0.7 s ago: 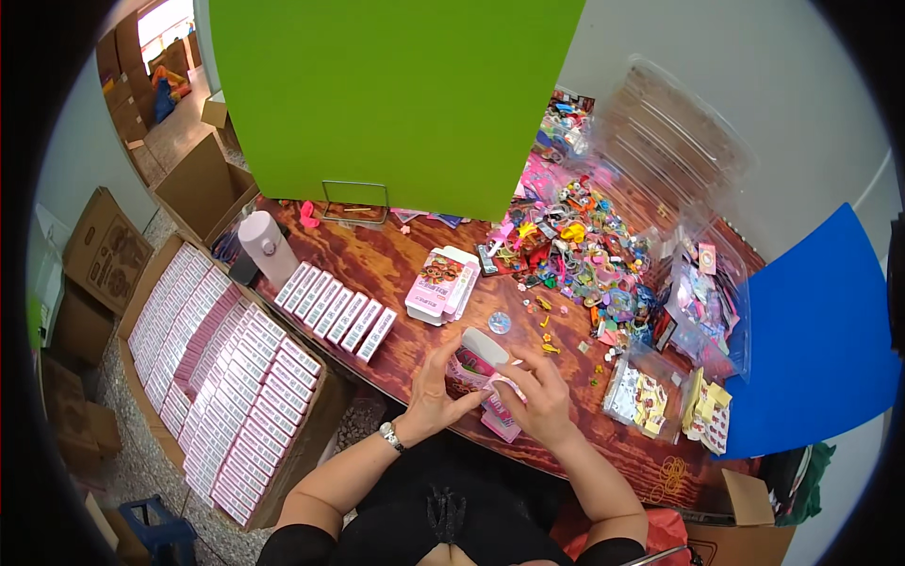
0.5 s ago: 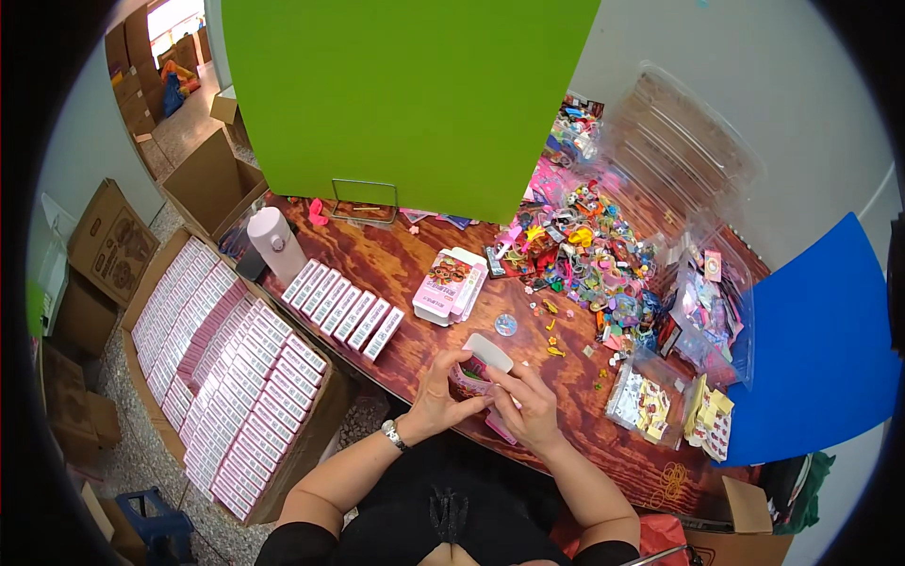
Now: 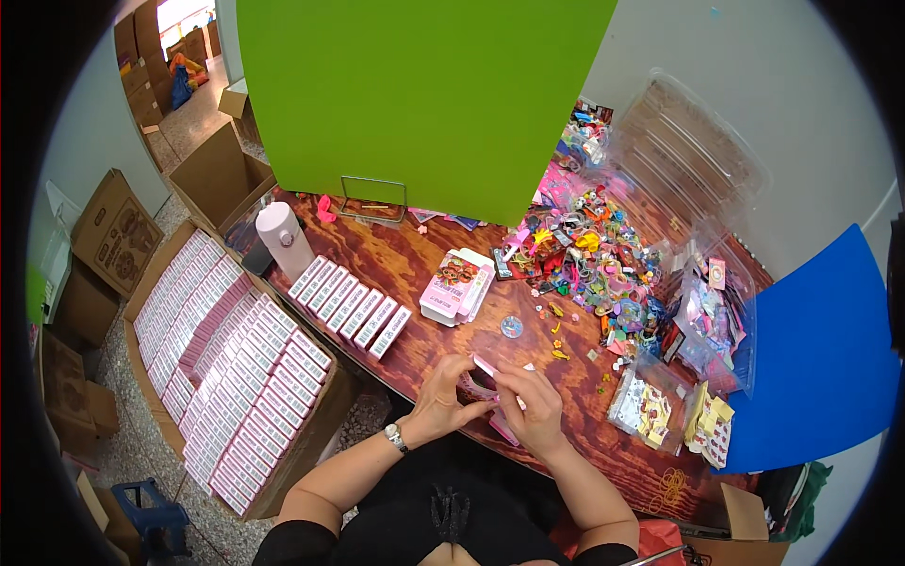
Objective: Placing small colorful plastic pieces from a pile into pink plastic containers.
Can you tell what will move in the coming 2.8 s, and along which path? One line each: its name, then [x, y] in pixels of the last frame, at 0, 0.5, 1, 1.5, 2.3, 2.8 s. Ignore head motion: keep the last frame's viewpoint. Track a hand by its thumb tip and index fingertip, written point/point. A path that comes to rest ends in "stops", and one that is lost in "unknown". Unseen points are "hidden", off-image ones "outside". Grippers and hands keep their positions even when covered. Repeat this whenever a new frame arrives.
left hand: [489, 405]/[475, 364] [490, 401]/[465, 337] [490, 404]/[444, 333] [485, 402]/[438, 333] [477, 399]/[454, 342] [472, 400]/[450, 342]
right hand: [497, 386]/[500, 374] [491, 380]/[489, 368] [494, 384]/[493, 361] [486, 389]/[488, 367] [489, 379]/[482, 358] [475, 383]/[476, 355]

